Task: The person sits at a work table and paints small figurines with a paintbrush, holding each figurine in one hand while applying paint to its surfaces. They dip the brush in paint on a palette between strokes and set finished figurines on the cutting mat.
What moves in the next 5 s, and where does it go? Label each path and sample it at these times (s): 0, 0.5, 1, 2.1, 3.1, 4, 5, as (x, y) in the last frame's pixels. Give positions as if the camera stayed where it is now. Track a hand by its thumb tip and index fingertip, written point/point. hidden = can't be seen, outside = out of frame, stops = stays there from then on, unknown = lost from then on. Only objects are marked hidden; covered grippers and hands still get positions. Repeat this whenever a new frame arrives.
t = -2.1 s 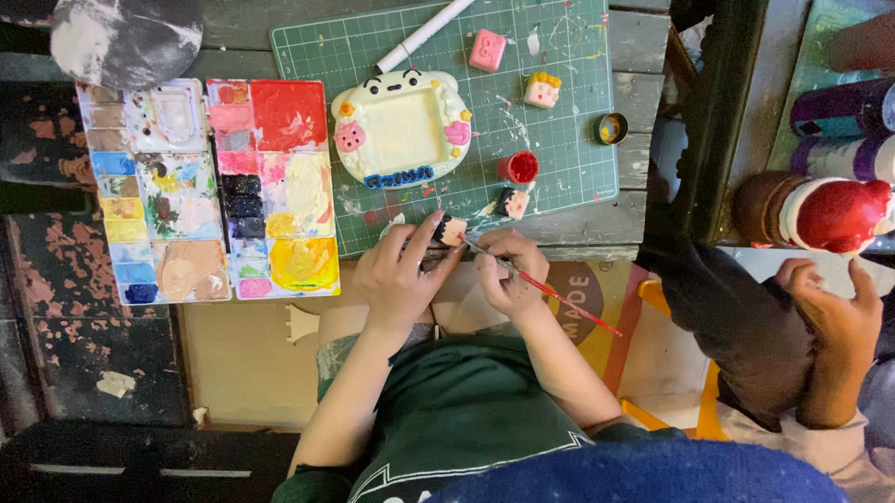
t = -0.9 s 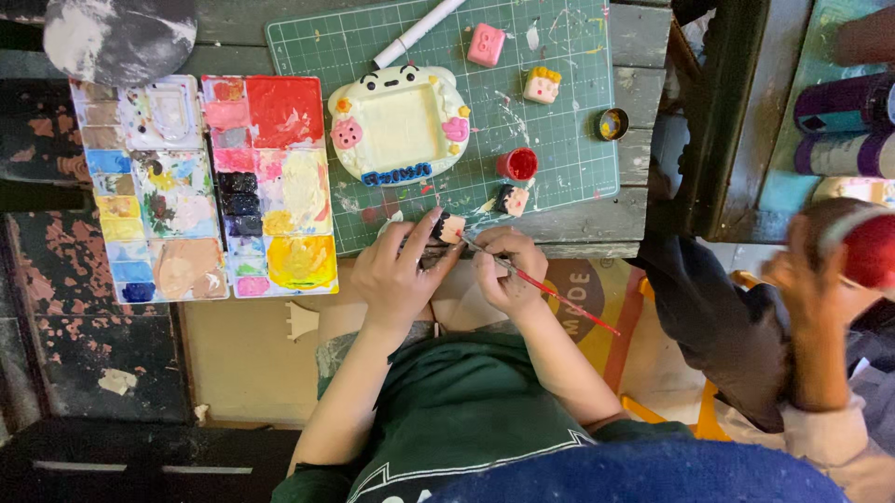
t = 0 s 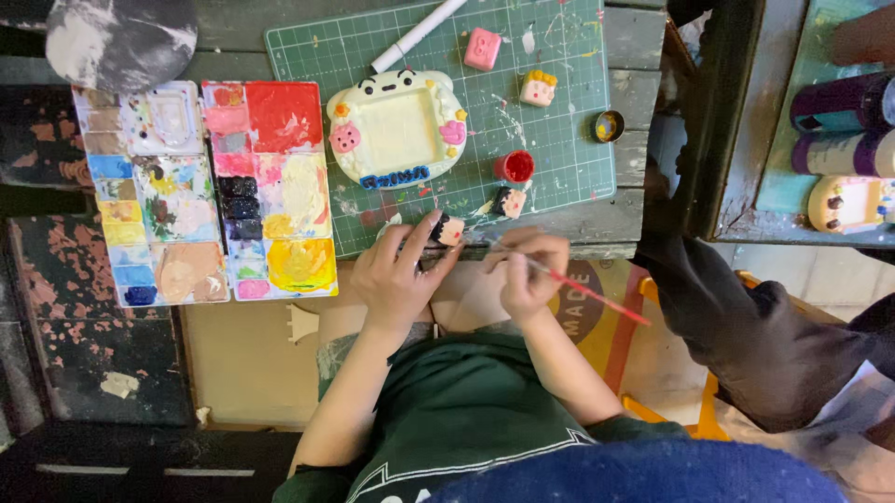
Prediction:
red-handled paintbrush: (571, 282) (594, 266) (543, 283) (543, 283) (541, 282) (542, 282) (619, 260)
left hand: (455, 242)/(435, 214) (464, 249)/(423, 235) (461, 250)/(422, 234) (457, 248)/(421, 232) (458, 249)/(422, 231) (459, 247)/(421, 231) (451, 243)/(420, 214)
right hand: (516, 248)/(527, 244) (540, 239)/(556, 231) (482, 256)/(499, 251) (480, 253)/(496, 250) (479, 252)/(494, 248) (481, 253)/(496, 250) (564, 223)/(581, 222)

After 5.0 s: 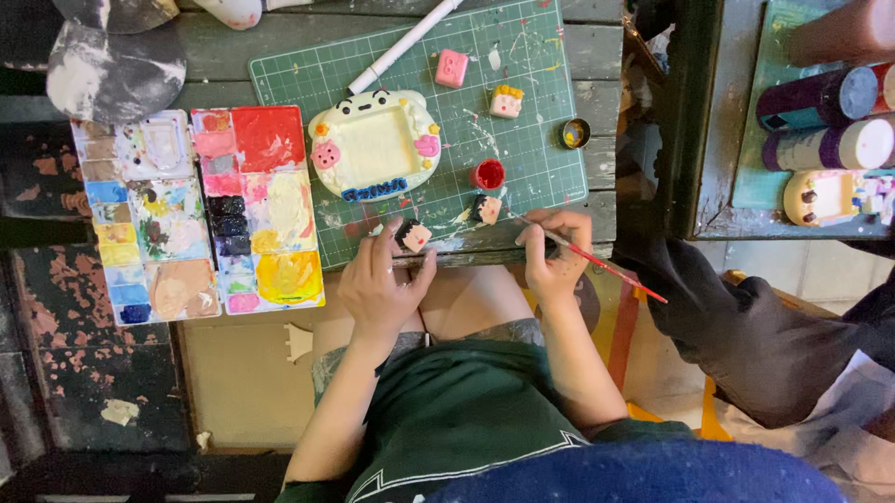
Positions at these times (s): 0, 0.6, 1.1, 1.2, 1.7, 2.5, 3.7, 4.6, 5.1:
left hand: (427, 248)/(395, 222) (499, 233)/(475, 224) (494, 224)/(474, 214) (493, 227)/(474, 207) (493, 227)/(473, 200) (493, 225)/(471, 198) (494, 225)/(473, 200) (493, 227)/(472, 221) (493, 224)/(472, 223)

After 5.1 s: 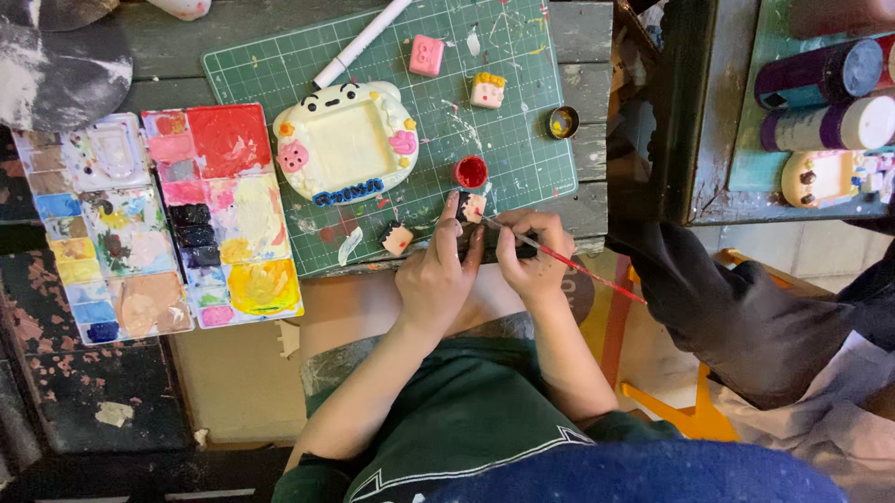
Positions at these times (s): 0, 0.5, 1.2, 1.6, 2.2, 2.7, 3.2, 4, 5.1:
red-handled paintbrush: (564, 258) (564, 258) (592, 265) (596, 269) (622, 278) (636, 320) (621, 354) (616, 331) hidden
black-haired head figurine: (471, 208) (472, 208) (473, 215) (474, 224) (475, 241) (438, 363) (302, 502) (303, 425) (117, 322)
left hand: (475, 227)/(452, 227) (476, 228)/(452, 220) (472, 229)/(455, 202) (468, 238)/(447, 231) (477, 258)/(452, 237) (444, 372)/(394, 374) (329, 492)/outside (331, 420)/(246, 454) (155, 339)/(62, 359)
right hand: (504, 225)/(523, 226) (505, 223)/(524, 223) (540, 226)/(557, 225) (547, 223)/(564, 224) (560, 227)/(577, 227) (566, 259)/(585, 261) (550, 298)/(575, 298) (545, 273)/(567, 274) unknown

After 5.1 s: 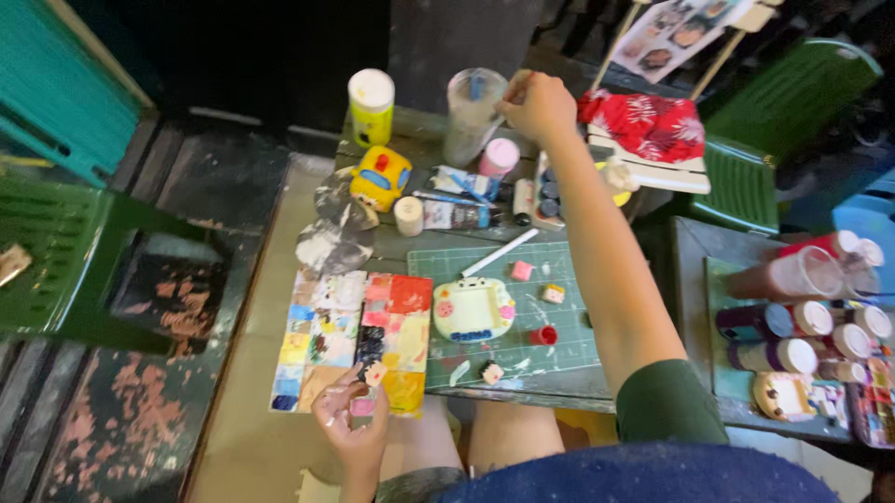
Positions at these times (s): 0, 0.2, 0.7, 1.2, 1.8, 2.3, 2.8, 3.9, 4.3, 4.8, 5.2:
red-handled paintbrush: (499, 119) (490, 80) (453, 239) (420, 382) (351, 405) (351, 391) (350, 384) (420, 395) (537, 432) (378, 393) (354, 398)
black-haired head figurine: (372, 373) (320, 385) (262, 447) (274, 462) (269, 444) (271, 441) (272, 439) (302, 457) (458, 442) outside (246, 485)
left hand: (382, 390)/(342, 387) (334, 400)/(298, 411) (282, 451)/(236, 479) (273, 464)/(250, 483) (270, 451)/(247, 469) (271, 450)/(248, 465) (274, 449)/(249, 462) (293, 473)/(281, 448) (458, 473)/(440, 435) outside outside/(226, 492)
right hand: (487, 100)/(501, 91) (459, 92)/(477, 80) (495, 107)/(501, 101) (387, 383)/(379, 381) (333, 412)/(327, 406) (333, 398)/(333, 395) (330, 391)/(338, 394) (423, 385)/(406, 400) (532, 430)/(530, 430) (353, 410)/(362, 402) (329, 414)/(337, 407)

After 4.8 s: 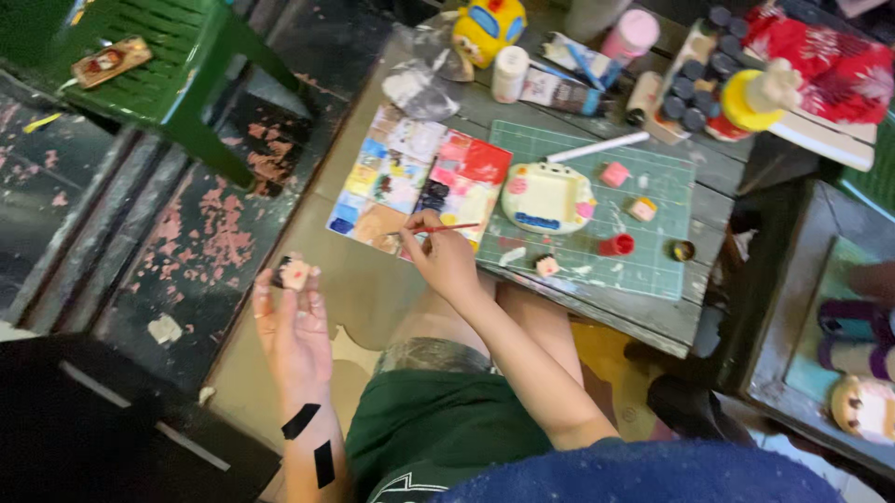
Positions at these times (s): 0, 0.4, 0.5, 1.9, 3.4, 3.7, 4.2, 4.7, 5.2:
red-handled paintbrush: (432, 229) (409, 222) (412, 223) (626, 386) (619, 362) stops
black-haired head figurine: (291, 272) (294, 263) (293, 264) (516, 324) stops
left hand: (285, 296)/(268, 276) (283, 282)/(275, 262) (282, 281)/(274, 262) (512, 345)/(502, 314) stops
right hand: (404, 236)/(414, 232) (382, 228)/(390, 225) (382, 229)/(390, 225) (554, 356)/(573, 356) (553, 340)/(570, 342) stops

